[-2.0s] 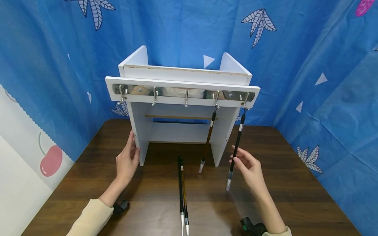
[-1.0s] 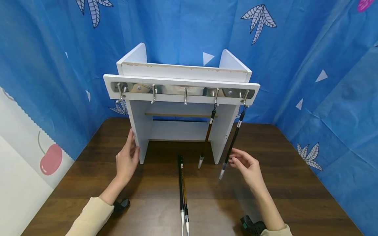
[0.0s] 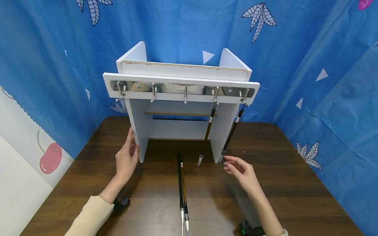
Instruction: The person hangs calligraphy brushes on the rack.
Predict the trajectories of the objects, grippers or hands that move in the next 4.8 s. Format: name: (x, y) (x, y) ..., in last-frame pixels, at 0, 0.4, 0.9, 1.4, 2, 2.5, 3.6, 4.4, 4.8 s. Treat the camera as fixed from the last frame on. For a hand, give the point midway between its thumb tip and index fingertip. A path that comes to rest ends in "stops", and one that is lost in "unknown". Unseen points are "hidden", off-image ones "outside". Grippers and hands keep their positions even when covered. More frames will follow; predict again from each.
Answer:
black calligraphy brush: (180, 192) (180, 192) (180, 192) (180, 192) (180, 192) (180, 192) (179, 195) (165, 189) (165, 187)
left hand: (133, 139) (133, 139) (133, 139) (133, 139) (137, 149) (167, 181) (177, 188) (169, 183) (171, 179)
right hand: (226, 163) (218, 167) (204, 172) (202, 170) (219, 160) (230, 154) (233, 127) (231, 129) (230, 129)

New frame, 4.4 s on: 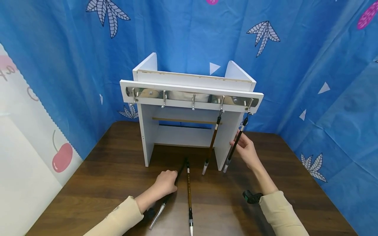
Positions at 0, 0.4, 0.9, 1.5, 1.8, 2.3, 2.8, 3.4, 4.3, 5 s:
black calligraphy brush: (170, 191) (170, 190) (173, 184) (174, 180) (169, 172) (158, 165) (157, 154) stops
left hand: (174, 186) (176, 183) (177, 176) (174, 175) (168, 172) (156, 163) (155, 155) (155, 157) (158, 158) (156, 154)

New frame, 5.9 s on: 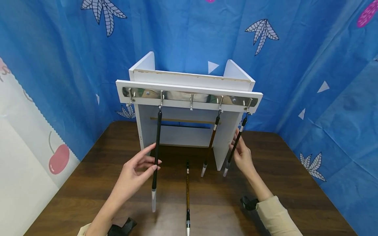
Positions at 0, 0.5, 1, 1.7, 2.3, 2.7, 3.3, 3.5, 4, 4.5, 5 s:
black calligraphy brush: (157, 161) (157, 160) (157, 156) (158, 150) (158, 147) (157, 146) (161, 142) stops
left hand: (155, 157) (155, 157) (155, 154) (156, 152) (156, 153) (155, 155) (151, 158) (152, 160) (162, 170) (176, 180) (185, 189)

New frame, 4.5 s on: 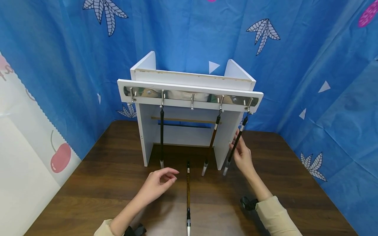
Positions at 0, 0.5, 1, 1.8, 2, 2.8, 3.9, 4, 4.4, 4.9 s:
left hand: (177, 179) (186, 189) (187, 188) (187, 188) (187, 189) (193, 196) (193, 198) (193, 199) (194, 200) (194, 202)

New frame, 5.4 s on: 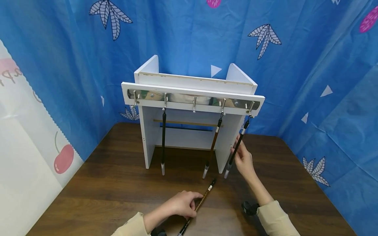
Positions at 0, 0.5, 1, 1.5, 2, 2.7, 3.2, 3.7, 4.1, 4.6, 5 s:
brown calligraphy brush: (196, 210) (196, 210) (197, 209) (197, 204) (200, 199) (200, 197) (199, 195) (196, 191) (194, 186) (189, 182) (183, 179)
left hand: (199, 209) (201, 206) (203, 205) (203, 198) (203, 196) (203, 193) (202, 190) (199, 186) (196, 183) (190, 178) (185, 173)

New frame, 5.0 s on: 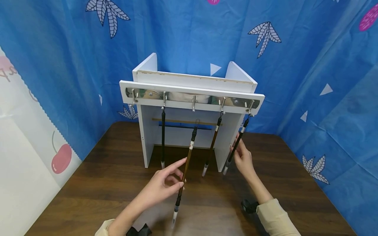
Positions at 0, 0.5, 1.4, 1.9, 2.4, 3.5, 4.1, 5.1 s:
brown calligraphy brush: (183, 179) (175, 170) (157, 163) (149, 161) (143, 160) (138, 162) (138, 159) (139, 151)
left hand: (185, 173) (175, 167) (155, 160) (147, 159) (140, 159) (134, 159) (134, 158) (135, 151)

